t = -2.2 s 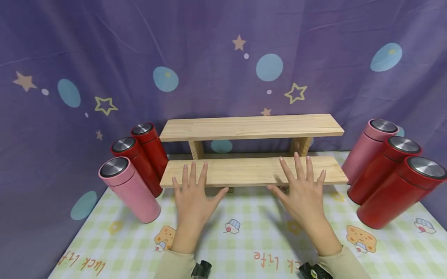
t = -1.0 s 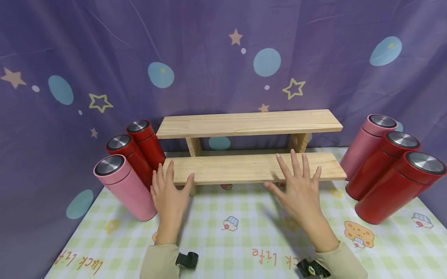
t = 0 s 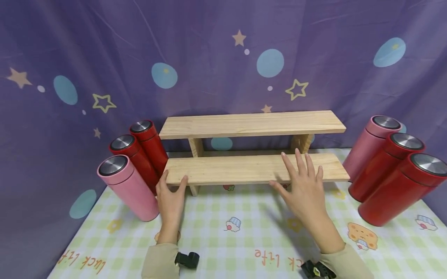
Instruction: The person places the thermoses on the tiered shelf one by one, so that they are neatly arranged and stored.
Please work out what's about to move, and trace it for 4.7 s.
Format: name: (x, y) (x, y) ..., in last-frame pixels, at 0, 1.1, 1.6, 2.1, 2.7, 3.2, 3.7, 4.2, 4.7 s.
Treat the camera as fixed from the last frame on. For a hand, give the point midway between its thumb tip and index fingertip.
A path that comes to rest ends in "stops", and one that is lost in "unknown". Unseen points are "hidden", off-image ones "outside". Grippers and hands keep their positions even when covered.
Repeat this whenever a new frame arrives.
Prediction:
red thermos with steel cap: (402, 189) (402, 189) (402, 189) (402, 189) (402, 189) (399, 189) (397, 190) (388, 184) (370, 168)
right hand: (270, 168) (340, 197) (394, 207) unknown

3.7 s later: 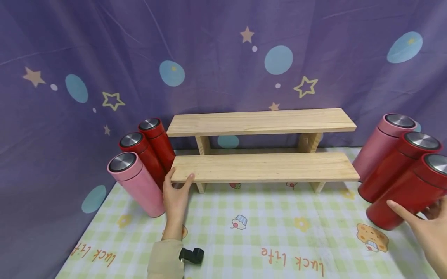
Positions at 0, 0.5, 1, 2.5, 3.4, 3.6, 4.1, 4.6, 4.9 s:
red thermos with steel cap: (411, 191) (401, 185) (382, 168) (353, 101) (330, 80) (325, 78) (312, 78) stops
right hand: (404, 192) (390, 188) (367, 174) (338, 105) (321, 78) (316, 75) (305, 74) stops

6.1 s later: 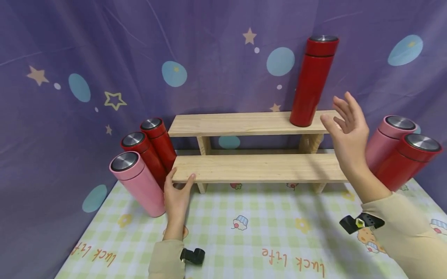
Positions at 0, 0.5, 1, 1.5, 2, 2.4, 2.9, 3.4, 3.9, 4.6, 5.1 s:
right hand: (330, 105) (339, 129) (348, 158) (368, 174) (387, 184) (403, 188) (408, 187) (398, 179) (389, 175) (384, 174) (384, 173)

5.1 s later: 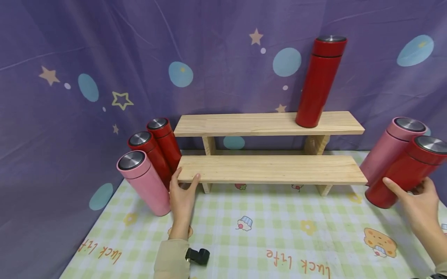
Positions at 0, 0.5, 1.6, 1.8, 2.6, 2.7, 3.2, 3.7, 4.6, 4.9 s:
red thermos with steel cap: (405, 171) (407, 174) (398, 181) (391, 179) (352, 163) (348, 160) (329, 146) (310, 132) (291, 121) (291, 119)
right hand: (393, 176) (394, 178) (381, 185) (374, 183) (336, 170) (332, 167) (313, 152) (296, 137) (280, 126) (280, 123)

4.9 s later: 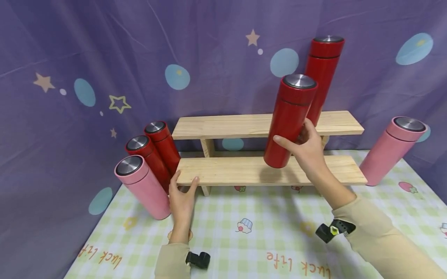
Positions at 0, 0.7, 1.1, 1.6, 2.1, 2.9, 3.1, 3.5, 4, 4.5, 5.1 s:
red thermos with steel cap: (289, 121) (284, 92) (277, 79) (270, 80) (269, 83) stops
right hand: (278, 125) (273, 97) (267, 84) (263, 82) (263, 85) (264, 89) (272, 92) (300, 107) (338, 140) (368, 160) (393, 169)

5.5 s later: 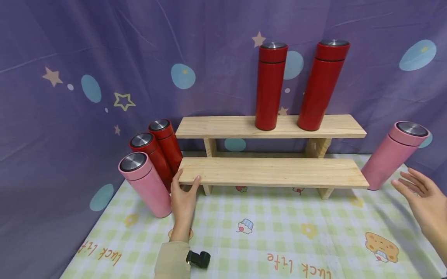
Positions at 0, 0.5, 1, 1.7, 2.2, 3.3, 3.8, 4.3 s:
pink thermos with steel cap: (393, 156) (393, 156) (393, 156) (395, 155) (409, 148) (392, 137) (357, 135) (314, 132)
right hand: (397, 174) (392, 164) (382, 158) (382, 158) (396, 152) (376, 144) (341, 142) (302, 137)

